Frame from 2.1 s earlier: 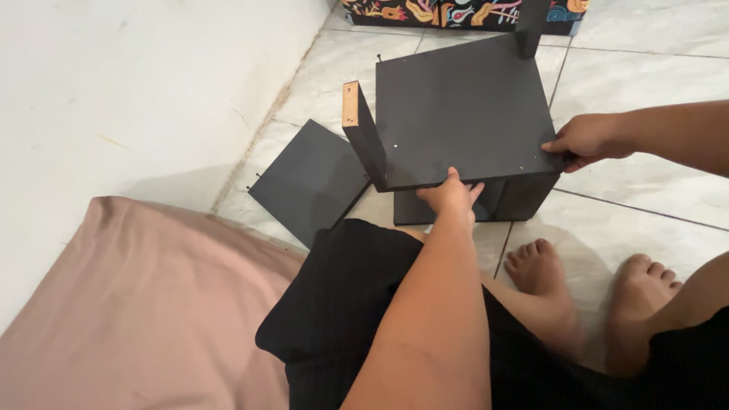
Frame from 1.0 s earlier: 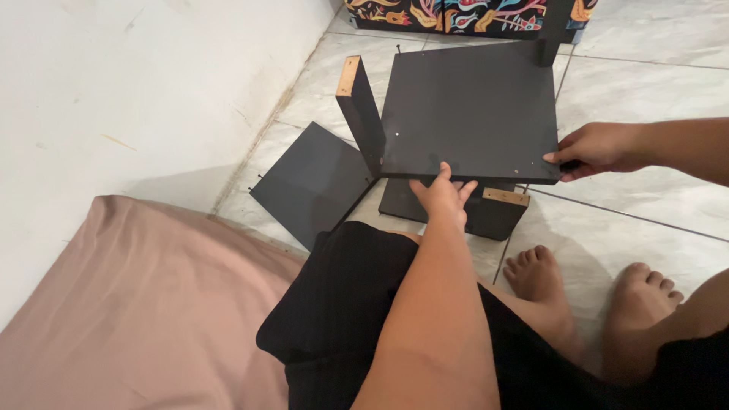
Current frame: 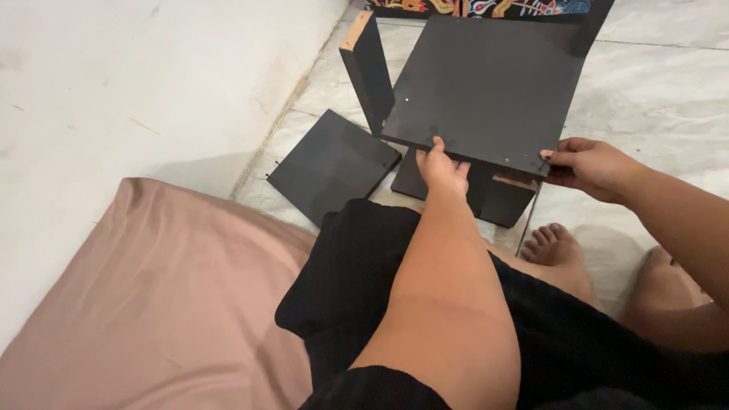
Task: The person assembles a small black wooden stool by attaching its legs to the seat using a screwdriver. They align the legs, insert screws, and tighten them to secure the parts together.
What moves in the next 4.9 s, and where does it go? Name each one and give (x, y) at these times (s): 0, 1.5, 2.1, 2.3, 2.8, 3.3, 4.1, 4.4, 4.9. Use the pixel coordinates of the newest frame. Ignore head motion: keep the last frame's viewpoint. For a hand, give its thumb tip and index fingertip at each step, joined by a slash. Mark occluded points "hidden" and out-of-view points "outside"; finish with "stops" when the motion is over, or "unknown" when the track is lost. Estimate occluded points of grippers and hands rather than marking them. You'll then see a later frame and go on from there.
black-handled screwdriver: hidden hidden hidden hidden hidden (568, 137) (555, 143) (552, 145) (550, 146)
left hand: (437, 138)/(424, 137) (437, 148)/(422, 149) (434, 152)/(420, 153) (437, 151)/(419, 157) (490, 153)/(425, 168) (542, 182)/(529, 164) (538, 174)/(529, 169) stops
right hand: (546, 151)/(542, 155) (536, 164)/(537, 168) (533, 161)/(535, 166) (534, 163)/(536, 167) (582, 142)/(583, 151) (570, 126)/(572, 126) (565, 140)/(556, 142) (560, 142)/(552, 142) (557, 149)/(539, 149)

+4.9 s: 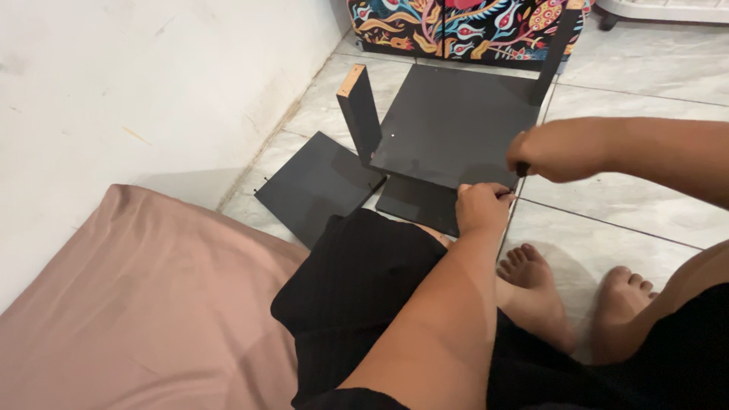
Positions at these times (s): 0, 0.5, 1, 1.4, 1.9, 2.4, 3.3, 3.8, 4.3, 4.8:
left hand: (513, 195)/(507, 190) (517, 204)/(505, 194) (527, 193)/(513, 194) (517, 200)/(508, 196) (525, 206)/(512, 186) (526, 188)/(514, 181) (524, 195)/(512, 188) (517, 193)/(511, 189) (517, 195)/(509, 193) (525, 193)/(515, 189)
right hand: (527, 172)/(512, 172) (513, 171)/(515, 180) (534, 179)/(539, 172) (517, 175)/(542, 171) (527, 185)/(539, 180) (533, 176)/(534, 169) (525, 174)/(532, 172) (522, 182)/(515, 182) (523, 174)/(514, 169) (513, 179)/(522, 184)

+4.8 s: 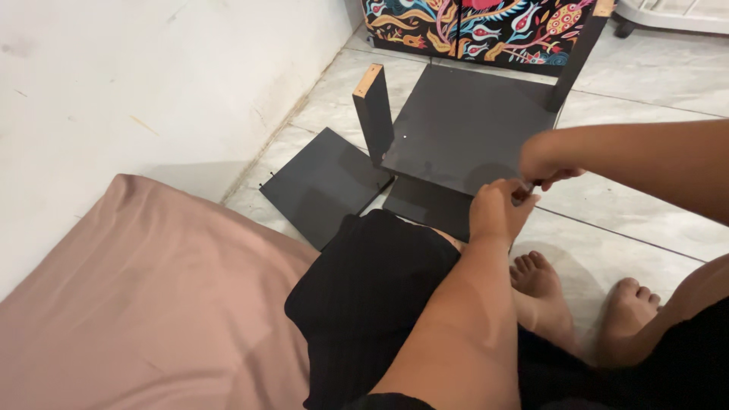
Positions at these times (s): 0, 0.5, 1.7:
right hand: (524, 184)/(533, 189) (539, 185)/(544, 179) (552, 189)/(546, 180)

